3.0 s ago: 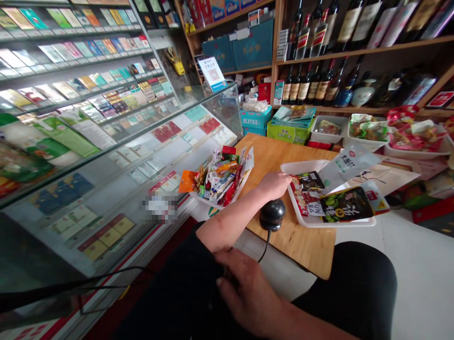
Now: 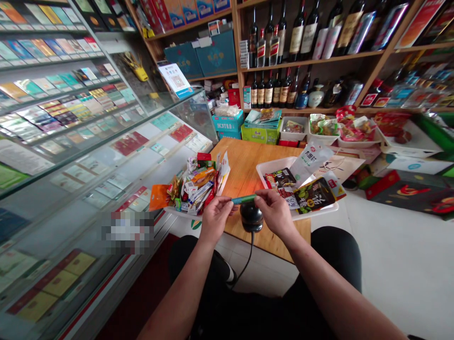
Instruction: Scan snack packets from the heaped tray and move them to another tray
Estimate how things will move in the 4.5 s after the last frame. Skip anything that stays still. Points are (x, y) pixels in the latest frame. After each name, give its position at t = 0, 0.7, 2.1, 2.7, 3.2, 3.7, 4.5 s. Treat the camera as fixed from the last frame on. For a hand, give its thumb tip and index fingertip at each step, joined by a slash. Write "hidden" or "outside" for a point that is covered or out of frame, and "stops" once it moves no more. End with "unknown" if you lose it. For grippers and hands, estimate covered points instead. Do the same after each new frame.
green candy stick: (244, 199) (248, 191) (247, 190) (252, 186) (278, 182) (295, 174) (291, 176)
left hand: (232, 202)/(231, 200) (239, 186)/(238, 189) (241, 187)/(239, 188) (246, 183)/(244, 184) (280, 176)/(277, 175) (300, 178)/(298, 171) (219, 187)/(214, 185)
right hand: (256, 197)/(255, 194) (261, 186)/(258, 194) (259, 187)/(257, 194) (263, 185)/(259, 187) (283, 187)/(282, 189) (295, 185)/(296, 184) (267, 179)/(267, 180)

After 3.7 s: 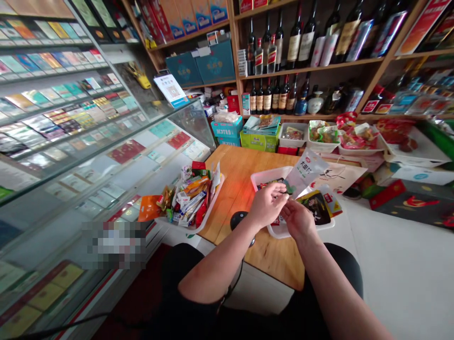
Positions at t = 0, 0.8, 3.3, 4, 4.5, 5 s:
red square snack packet: hidden hidden (203, 197) (226, 190) (233, 193) (234, 193)
left hand: (288, 196)/(288, 188) (209, 200)/(205, 197) (196, 209)/(199, 199) (212, 196)/(216, 199) (219, 196)/(219, 204) (223, 196)/(221, 204)
right hand: (287, 200)/(288, 199) (254, 196)/(256, 196) (230, 202)/(227, 195) (243, 200)/(239, 201) (249, 202)/(245, 203) (250, 202)/(246, 203)

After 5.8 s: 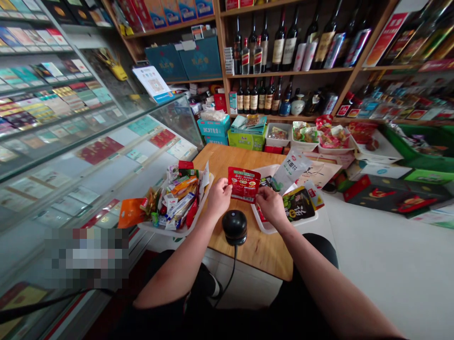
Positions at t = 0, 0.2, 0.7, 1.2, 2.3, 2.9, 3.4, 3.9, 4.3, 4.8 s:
red square snack packet: (243, 184) (256, 184) (280, 177) (282, 174) (280, 180) stops
white and blue candy stick: hidden hidden hidden hidden hidden hidden (181, 214) (200, 229) (211, 225) (223, 214)
left hand: (231, 185)/(232, 186) (242, 183)/(244, 183) (270, 170)/(273, 172) (284, 174)/(287, 171) (196, 214)/(199, 210) (168, 219)/(172, 211) (165, 230)/(173, 225) (185, 238)/(188, 225) (194, 233)/(193, 218) (205, 216)/(211, 216)
right hand: (260, 196)/(255, 195) (268, 195)/(265, 196) (290, 183)/(286, 185) (287, 181)/(287, 181) (225, 240)/(220, 235) (200, 261)/(194, 259) (201, 232)/(204, 221) (215, 219)/(216, 216) (223, 220)/(227, 209) (234, 208)/(236, 211)

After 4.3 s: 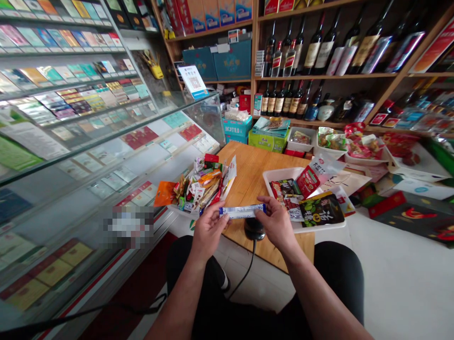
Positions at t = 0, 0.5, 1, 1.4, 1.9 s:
white and blue candy stick: (243, 212) (254, 204) (257, 197) (260, 195) (260, 200)
left hand: (228, 216)/(225, 203) (238, 203)/(241, 205) (246, 198)/(247, 196) (250, 196)/(252, 195) (250, 200)/(253, 199)
right hand: (255, 209)/(256, 200) (265, 199)/(266, 203) (269, 191)/(270, 193) (274, 190)/(273, 192) (276, 196)/(273, 197)

